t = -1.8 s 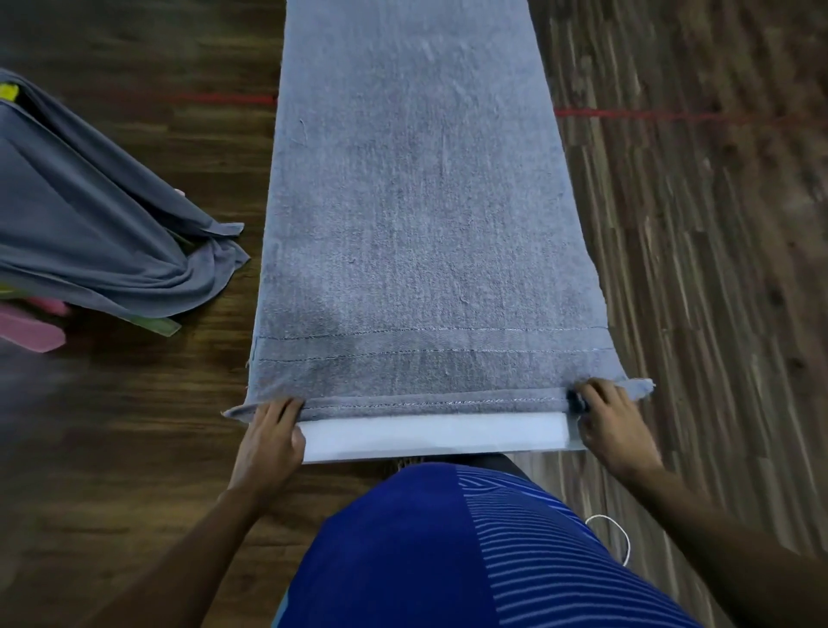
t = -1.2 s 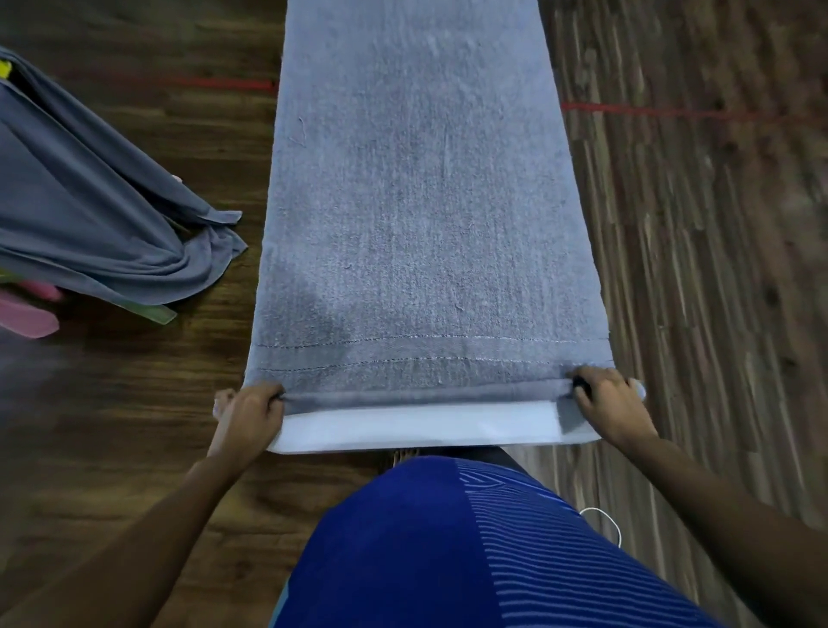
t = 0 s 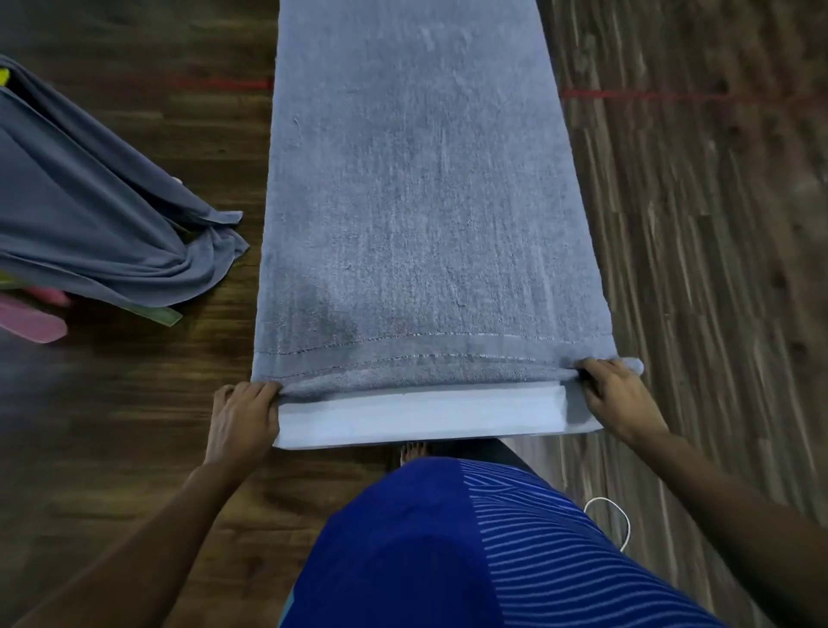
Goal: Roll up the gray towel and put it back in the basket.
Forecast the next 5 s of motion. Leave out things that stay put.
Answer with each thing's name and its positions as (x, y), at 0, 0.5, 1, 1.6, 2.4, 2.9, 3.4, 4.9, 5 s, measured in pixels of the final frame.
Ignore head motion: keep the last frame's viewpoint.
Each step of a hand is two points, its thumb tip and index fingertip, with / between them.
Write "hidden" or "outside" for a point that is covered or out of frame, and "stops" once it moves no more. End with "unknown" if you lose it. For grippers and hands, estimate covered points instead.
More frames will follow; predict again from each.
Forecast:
left hand: (271, 404)/(275, 392) (291, 403)/(291, 374) (285, 387)/(291, 373) (288, 400)/(290, 376) (291, 373)/(294, 356) (292, 371)/(297, 371) (299, 390)/(301, 353) (292, 344)/(298, 342) (292, 347)/(296, 338)
right hand: (591, 384)/(580, 369) (572, 382)/(562, 365) (572, 364)/(565, 356) (570, 397)/(560, 364) (573, 371)/(569, 351) (569, 355)/(564, 352) (563, 379)/(554, 355) (559, 335)/(563, 326) (563, 336)/(559, 331)

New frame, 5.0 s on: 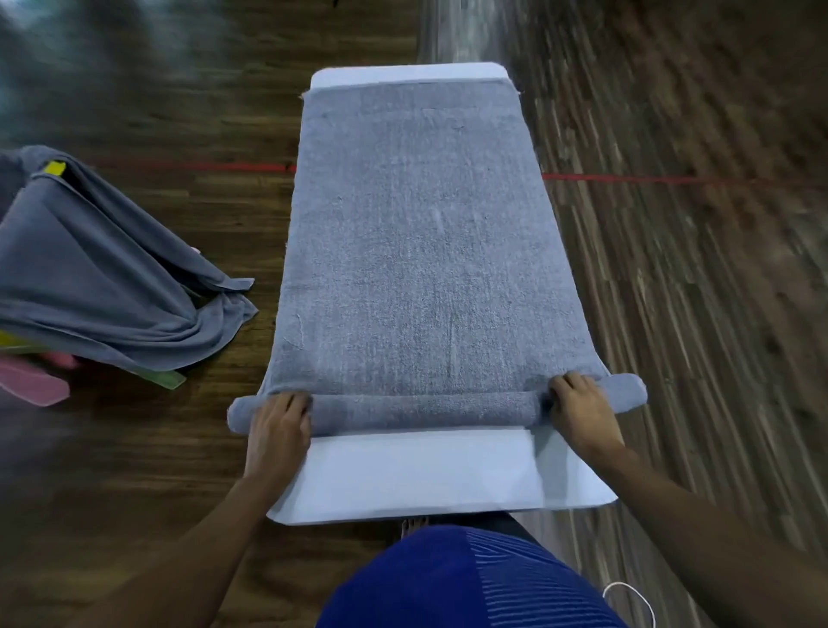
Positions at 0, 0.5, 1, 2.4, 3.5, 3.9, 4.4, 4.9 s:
gray towel: (427, 272) (428, 276) (427, 290) (427, 291) (428, 311) (427, 304) (431, 316) (431, 311)
left hand: (302, 416)/(305, 408) (300, 427)/(311, 414) (307, 426)/(303, 416) (312, 407)/(311, 416) (315, 406)/(309, 399) (308, 441)/(309, 394) (306, 395)/(305, 391) (316, 410)/(319, 379)
right hand: (564, 406)/(560, 401) (555, 426)/(549, 409) (564, 431)/(556, 412) (542, 412)/(540, 408) (545, 395)/(547, 384) (539, 421)/(532, 388) (545, 385)/(546, 370) (528, 397)/(523, 369)

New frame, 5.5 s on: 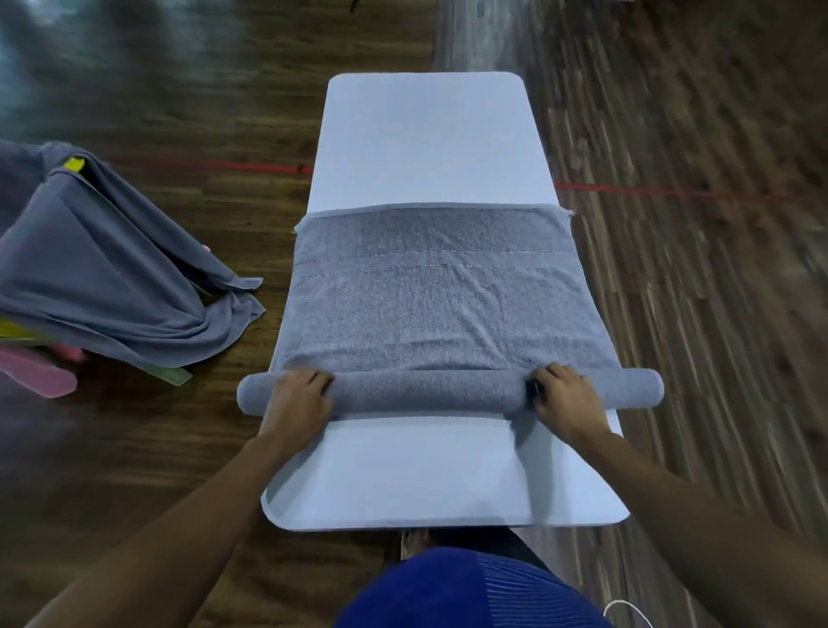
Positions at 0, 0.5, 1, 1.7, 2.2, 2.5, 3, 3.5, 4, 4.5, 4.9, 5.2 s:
gray towel: (442, 333) (440, 339) (443, 357) (441, 372) (439, 375) (439, 392) (439, 381) (439, 378) (436, 388) (443, 367) (442, 361) (441, 338)
left hand: (325, 395)/(326, 384) (336, 404)/(331, 401) (335, 421)/(333, 392) (331, 391)/(325, 394) (346, 431)/(345, 407) (341, 428)/(337, 423) (343, 428)/(346, 393) (342, 382)/(339, 379) (339, 412)/(339, 397) (362, 383)/(349, 359) (361, 372)/(354, 345) (367, 361)/(353, 323)
right hand: (542, 396)/(537, 384) (541, 396)/(534, 383) (538, 425)/(536, 399) (540, 391)/(544, 377) (526, 419)/(520, 394) (530, 422)/(527, 406) (530, 418)/(521, 387) (525, 385)/(526, 370) (528, 407)/(520, 386) (508, 381)/(517, 351) (511, 371)/(511, 340) (512, 353)/(514, 316)

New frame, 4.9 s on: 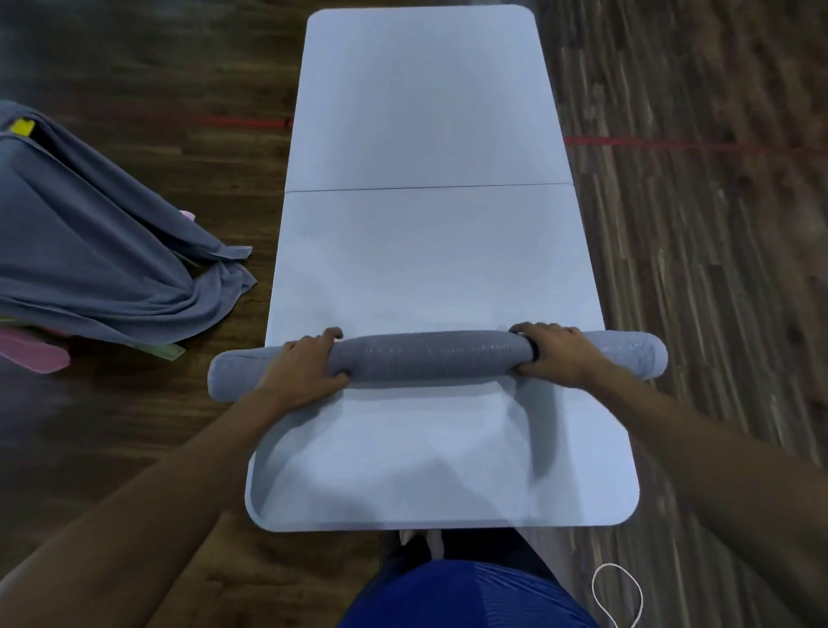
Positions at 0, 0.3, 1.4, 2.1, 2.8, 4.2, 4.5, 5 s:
gray towel: (435, 356) (434, 330) (440, 364) (434, 380) (355, 386) outside outside outside
left hand: (346, 370)/(339, 338) (353, 356)/(338, 313) (427, 388)/(384, 361) (362, 415)/(355, 399) (274, 449)/(253, 427) outside outside outside
right hand: (510, 367)/(511, 331) (512, 347)/(515, 304) (456, 377)/(494, 358) (415, 404)/(468, 343) (340, 401)/(358, 351) outside outside outside

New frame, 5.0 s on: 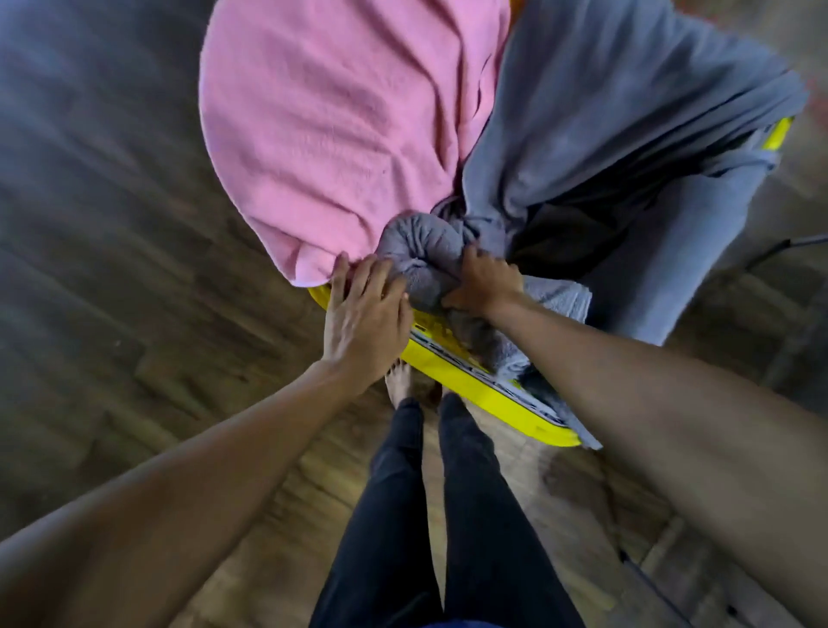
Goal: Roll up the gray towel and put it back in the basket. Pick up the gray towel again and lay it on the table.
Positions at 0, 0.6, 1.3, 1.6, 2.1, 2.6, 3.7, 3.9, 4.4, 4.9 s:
gray towel: (468, 285) (463, 284) (489, 326) stops
gray towel: (679, 259) (679, 259) (679, 259) (679, 259) (661, 317) (697, 348) (771, 362) (773, 362) (741, 353) (818, 362)
left hand: (401, 295)/(399, 284) (400, 297)/(397, 289) (506, 408)/(511, 384) (556, 439)/(571, 401) (585, 448)/(609, 412) (750, 476)/(714, 456) outside outside outside outside
right hand: (443, 300)/(473, 250) (454, 308)/(474, 265) (590, 429)/(590, 406) (579, 459)/(618, 419) (626, 464)/(619, 442) (775, 474)/(768, 476) outside outside outside outside

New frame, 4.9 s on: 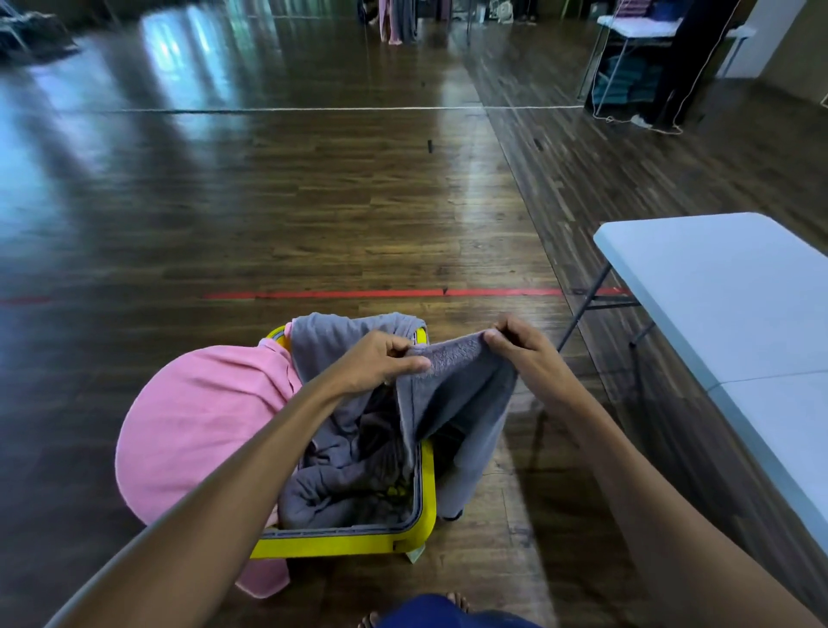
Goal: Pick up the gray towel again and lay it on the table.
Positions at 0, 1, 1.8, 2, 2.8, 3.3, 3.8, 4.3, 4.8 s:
gray towel: (455, 408) (475, 377) (472, 384) (487, 383) (479, 390) (478, 398) (480, 401) (484, 387) (532, 316)
left hand: (430, 365)/(413, 374) (456, 329)/(460, 344) (462, 310)/(460, 330) (451, 312)/(451, 332) (454, 316)/(450, 335) (466, 315)/(456, 338) (474, 299)/(475, 321) (442, 301)/(431, 318) (526, 166)/(510, 187)
right hand: (485, 333)/(493, 347) (548, 254)/(539, 261) (530, 268)/(525, 279) (530, 263)/(531, 277) (510, 293)/(508, 297) (500, 292)/(511, 310) (478, 314)/(475, 319) (510, 284)/(530, 299) (591, 158)/(599, 183)

